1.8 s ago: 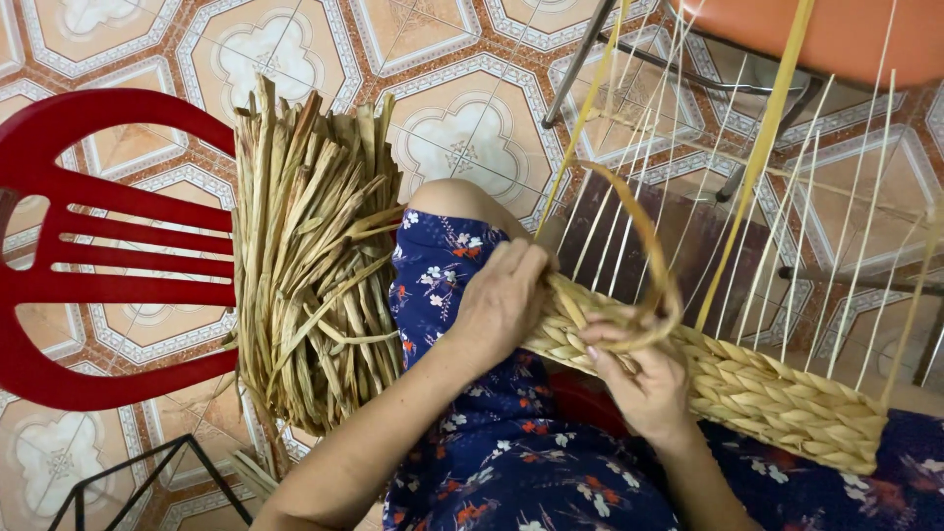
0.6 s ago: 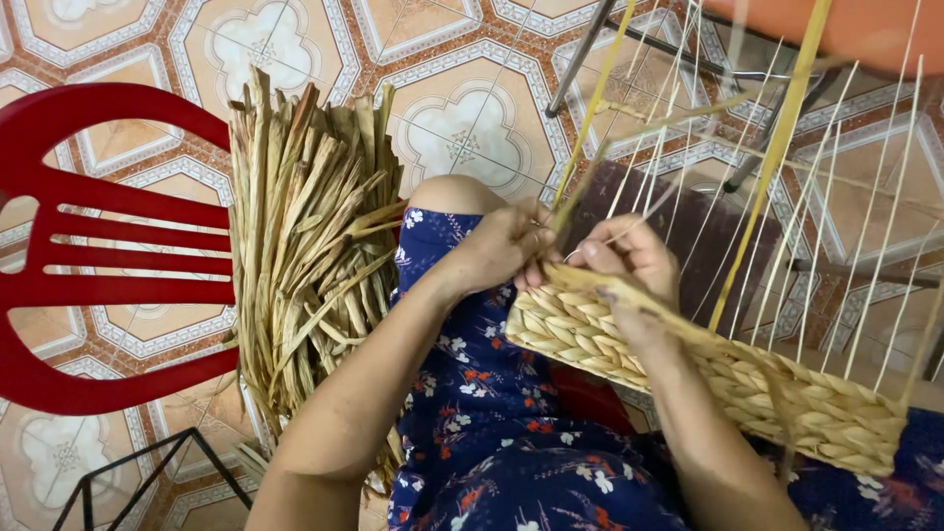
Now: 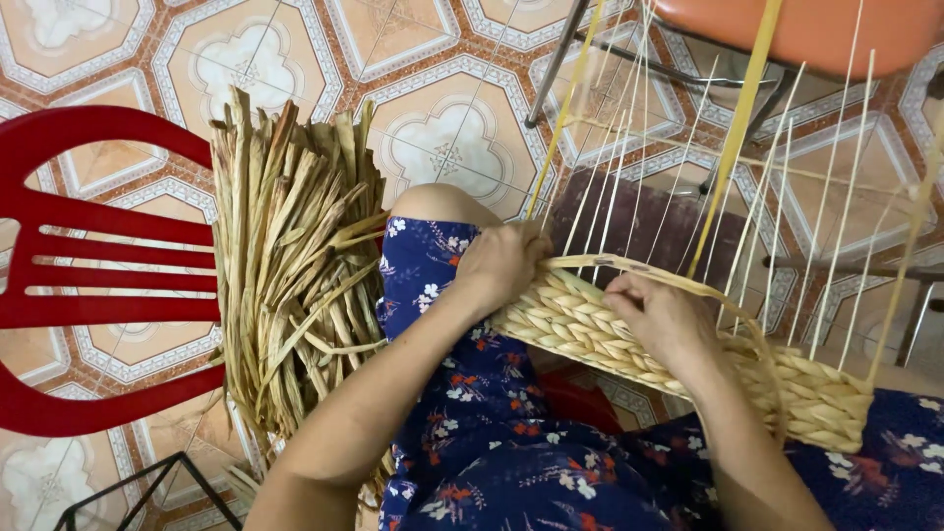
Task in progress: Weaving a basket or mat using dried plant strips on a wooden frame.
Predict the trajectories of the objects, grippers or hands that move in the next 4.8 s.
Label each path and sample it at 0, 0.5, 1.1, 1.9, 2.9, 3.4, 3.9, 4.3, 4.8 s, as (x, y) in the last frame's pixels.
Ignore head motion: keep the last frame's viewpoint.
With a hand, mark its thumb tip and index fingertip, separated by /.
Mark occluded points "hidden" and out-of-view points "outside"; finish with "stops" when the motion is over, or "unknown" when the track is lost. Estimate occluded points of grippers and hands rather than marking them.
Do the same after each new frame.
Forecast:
yellow weaving frame with woven panel: (708, 236) (705, 213) (717, 254) (700, 201) (716, 208) (710, 191) (709, 179) (702, 188) (718, 198)
golden dried plant strip: (693, 288) (696, 229) (748, 277) (756, 204) (733, 241) (744, 228) (668, 218) (705, 229) (743, 246)
greenish-tan dried plant strip: (699, 259) (676, 301) (718, 377) (686, 284) (736, 295) hidden hidden hidden hidden
left hand: (545, 244)/(544, 249) (529, 231)/(531, 237) (494, 302)/(507, 301) (503, 216)/(512, 218) (559, 220)/(546, 198) (556, 206)/(544, 200) (562, 229)/(549, 234) (558, 213)/(551, 200) (536, 168)/(530, 128)
right hand: (611, 305)/(613, 298) (848, 300)/(888, 279) (893, 366)/(920, 337) (882, 282)/(909, 254) (606, 271)/(620, 225) (625, 260)/(633, 228) (653, 237)/(655, 225) (872, 202)/(923, 189) (930, 249)/(921, 233)

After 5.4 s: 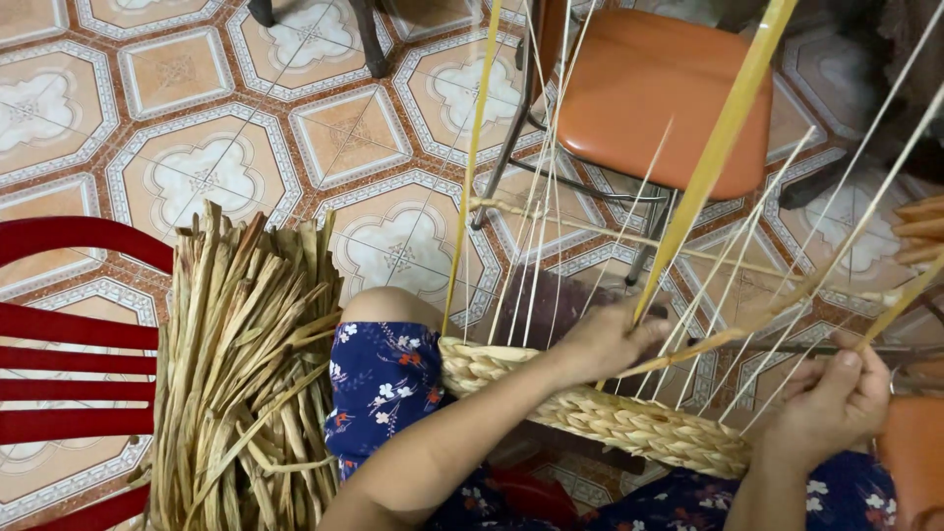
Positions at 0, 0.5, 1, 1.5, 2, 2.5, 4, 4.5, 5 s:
yellow weaving frame with woven panel: (649, 295) (663, 275) (633, 284) (658, 323) (639, 305) (601, 279) (664, 286) (673, 284) (674, 281)
orange chair with metal legs: (656, 103) (656, 103) (673, 94) (706, 96) (692, 43) (675, 52) (700, 66) (646, 170) (646, 170)
golden dried plant strip: (708, 344) (744, 344) (739, 318) (738, 308) (738, 298) (737, 288) (758, 343) (752, 354) (728, 363)
left hand: (663, 325)/(657, 300) (656, 318)/(682, 290) (631, 320)/(655, 290) (642, 355)/(661, 314) (649, 349)/(666, 295) (619, 305)/(634, 268) (644, 335)/(649, 304) (638, 330)/(655, 288) (641, 337)/(658, 300)
right hand: (845, 356)/(828, 341) (791, 231)/(768, 232) (662, 194)/(648, 199) (765, 194)/(769, 197) (684, 6)/outside outside outside/(943, 39) outside/(941, 232) (915, 278)/(879, 286)

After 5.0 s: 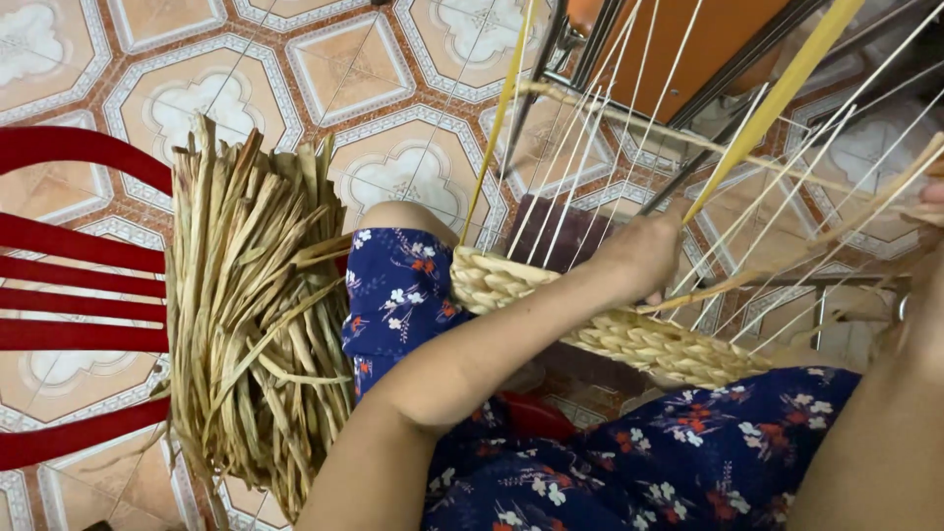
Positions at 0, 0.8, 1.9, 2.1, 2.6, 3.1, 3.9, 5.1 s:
yellow weaving frame with woven panel: (693, 207) (690, 223) (688, 239) (692, 229) stops
golden dried plant strip: (745, 277) (732, 278) (682, 256) (681, 268) (717, 314) (725, 329) (753, 330) (744, 330)
greenish-tan dried plant strip: hidden hidden hidden (539, 296) (566, 332) (561, 309) (672, 260) (574, 311)
left hand: (658, 253)/(678, 217) (506, 231)/(522, 211) (517, 252)/(512, 233) (521, 246)/(523, 244) (528, 259)/(531, 257) (524, 234)/(516, 223) (530, 256)/(527, 245) (559, 242)/(552, 221)
right hand: outside/(907, 217) (819, 244)/(808, 237) (548, 253)/(534, 228) (581, 238)/(571, 229) (596, 292)/(603, 259) (595, 311)/(605, 298) (553, 265)/(549, 245) (569, 324)/(581, 310)

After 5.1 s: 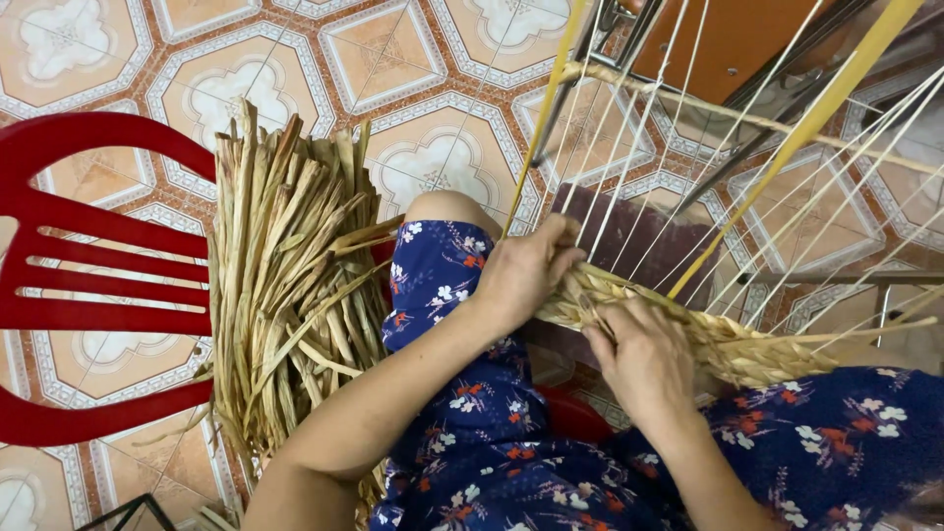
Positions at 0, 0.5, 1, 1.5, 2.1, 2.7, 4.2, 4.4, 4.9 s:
yellow weaving frame with woven panel: (723, 229) (721, 232) (726, 217) (730, 212) (721, 221) (733, 206) (715, 226) stops
golden dried plant strip: (782, 339) (699, 279) (681, 293) (661, 365) (663, 312) (664, 256) (611, 334) (648, 340) (670, 337)
greenish-tan dried plant strip: (597, 317) (629, 309) (663, 301) (699, 292) (704, 323) hidden hidden hidden (738, 259)
left hand: (581, 247)/(573, 224) (588, 276)/(576, 273) (575, 262)/(573, 257) (589, 269)/(594, 264) (581, 251)/(578, 233) (605, 274)/(592, 273) (616, 265)/(595, 239) (608, 252)/(606, 244) (627, 284)/(610, 283)
right hand: (592, 330)/(604, 316) (682, 308)/(687, 298) (649, 238)/(647, 237) (664, 300)/(666, 278) (661, 321)/(671, 314) (658, 284)/(661, 276) (624, 370)/(628, 342) (670, 386)/(668, 353) (776, 325)/(774, 306)

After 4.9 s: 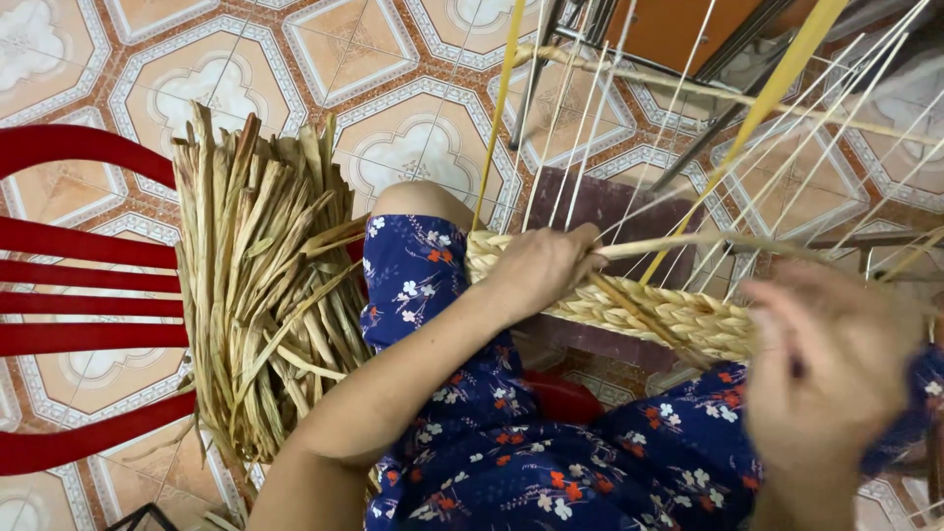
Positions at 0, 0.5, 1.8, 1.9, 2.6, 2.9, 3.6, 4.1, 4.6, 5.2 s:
yellow weaving frame with woven panel: (693, 207) (691, 202) (689, 205) (692, 205) (688, 206) (682, 205) (679, 228) (681, 228) (690, 212) (687, 193)
golden dried plant strip: (649, 320) (621, 352) (644, 266) (639, 262) (635, 318) (627, 321) (633, 315) stops
greenish-tan dried plant strip: (708, 239) (705, 211) (799, 328) (802, 327) (777, 350) (777, 345) hidden hidden hidden hidden
left hand: (602, 270)/(585, 270) (591, 245)/(590, 249) (617, 287)/(608, 277) (615, 275)/(602, 265) (614, 262)/(611, 259) (631, 276)/(632, 271) (484, 246)/(489, 221) (299, 253)/(277, 249) (283, 245)/(275, 249) (268, 245)/(261, 248)
right hand: (746, 305)/(743, 286) (676, 254)/(662, 247) (648, 285)/(655, 273) (644, 288)/(645, 281) (655, 277)/(643, 263) (643, 291)/(660, 286) (658, 306)/(671, 304) (660, 264)/(692, 222) (664, 239)/(700, 184) (663, 233)/(699, 175)

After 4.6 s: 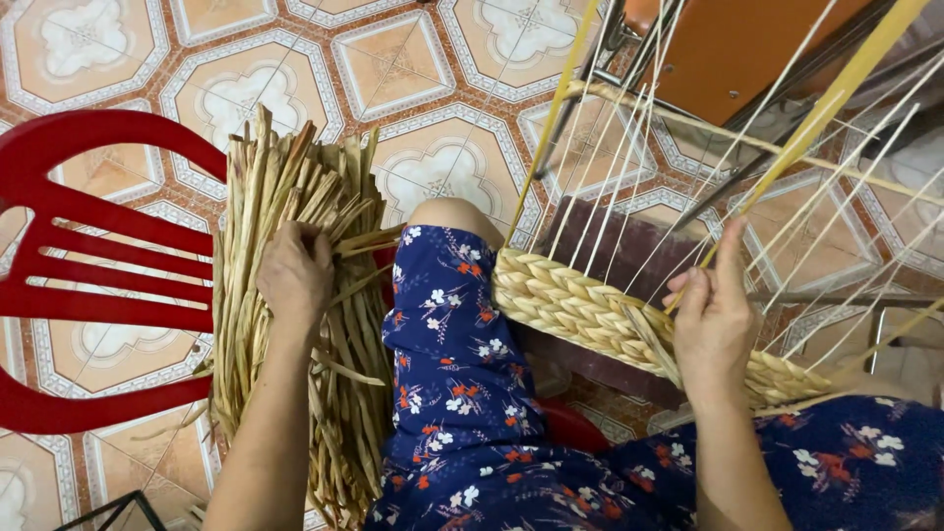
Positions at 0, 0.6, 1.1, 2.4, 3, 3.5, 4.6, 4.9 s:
yellow weaving frame with woven panel: (723, 243) (721, 225) (725, 234) (725, 234) (712, 230) (718, 219) stops
greenish-tan dried plant strip: hidden hidden hidden (803, 388) hidden hidden (795, 287) (785, 309)
long pale dried plant strip: hidden hidden (337, 274) hidden (851, 438) (840, 430) (864, 384) (866, 403)
left hand: (319, 235)/(310, 238) (306, 233)/(300, 235) (349, 256)/(356, 247) (529, 280)/(531, 262) (645, 299)/(639, 292) (654, 286)/(645, 278) stops
right hand: (697, 267)/(739, 217) (696, 261)/(738, 209) (599, 286)/(600, 254) (745, 311)/(742, 297) (667, 304)/(678, 302) (659, 307)/(677, 300) (674, 301)/(675, 295) (676, 321)/(674, 298)

